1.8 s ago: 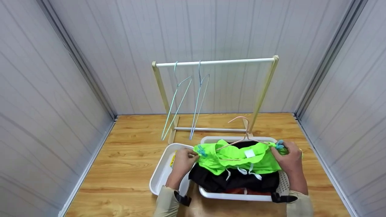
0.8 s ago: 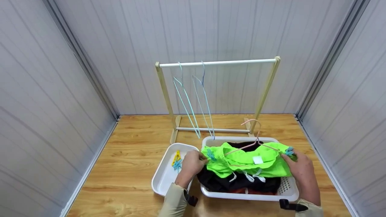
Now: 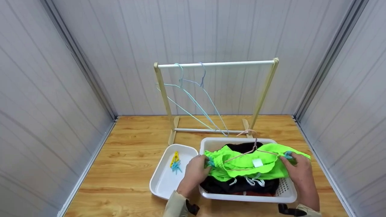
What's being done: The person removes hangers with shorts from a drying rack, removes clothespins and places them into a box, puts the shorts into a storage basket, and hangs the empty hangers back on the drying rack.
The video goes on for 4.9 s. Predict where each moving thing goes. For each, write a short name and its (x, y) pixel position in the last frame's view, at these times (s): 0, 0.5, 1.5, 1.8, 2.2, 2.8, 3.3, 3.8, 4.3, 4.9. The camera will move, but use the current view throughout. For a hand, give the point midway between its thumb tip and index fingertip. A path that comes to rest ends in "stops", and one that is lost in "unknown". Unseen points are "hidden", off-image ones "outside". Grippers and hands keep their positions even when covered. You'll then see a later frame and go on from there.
neon green shorts: (249, 163) (249, 163) (249, 162) (249, 162) (249, 163) (250, 163) (250, 165) (254, 163) (263, 159) (254, 152)
pink wire hanger: (253, 156) (254, 155) (254, 155) (254, 155) (254, 156) (254, 151) (252, 149) (250, 149) (239, 152) (222, 150)
blue clothespin: (210, 162) (211, 164) (181, 157) (176, 158) (183, 178) (183, 178) (183, 178) hidden hidden hidden
blue clothespin: (288, 156) (288, 155) (288, 155) (288, 155) (288, 156) (287, 155) (286, 153) (289, 149) (279, 142) (242, 139)
left hand: (207, 164) (208, 161) (177, 156) (171, 155) (173, 155) (178, 157) (187, 161) (198, 166) (210, 163) (222, 148)
right hand: (282, 157) (282, 157) (282, 156) (282, 157) (284, 156) (294, 161) (300, 163) (308, 155) (307, 135) (269, 125)

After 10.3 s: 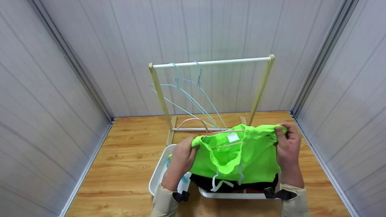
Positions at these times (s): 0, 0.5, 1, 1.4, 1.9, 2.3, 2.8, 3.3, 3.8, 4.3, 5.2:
neon green shorts: (235, 156) (229, 159) (225, 162) (227, 164) (227, 165) (228, 166) (232, 165) (233, 166) (234, 166) (236, 168) (239, 167)
pink wire hanger: (211, 139) (210, 142) (213, 145) (214, 145) (214, 145) (215, 144) (222, 142) (234, 140) (243, 138) (250, 137) (267, 129)
left hand: (196, 143) (197, 145) (198, 148) (198, 148) (199, 147) (202, 146) (205, 141) (212, 142) (213, 145) (209, 156) (227, 170)
right hand: (274, 125) (262, 131) (228, 143) (242, 145) (259, 144) (262, 145) (277, 143) (295, 143) (308, 142) (318, 144) (353, 145)

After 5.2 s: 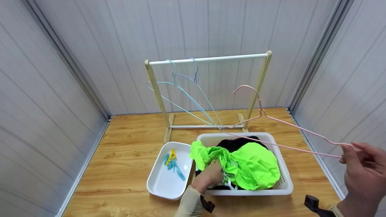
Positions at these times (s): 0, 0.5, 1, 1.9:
pink wire hanger: (264, 126) (264, 111) (256, 94) (253, 82)
left hand: (224, 167) (217, 169) (209, 161) (205, 161)
right hand: (349, 141) (349, 126) (330, 107) (310, 98)

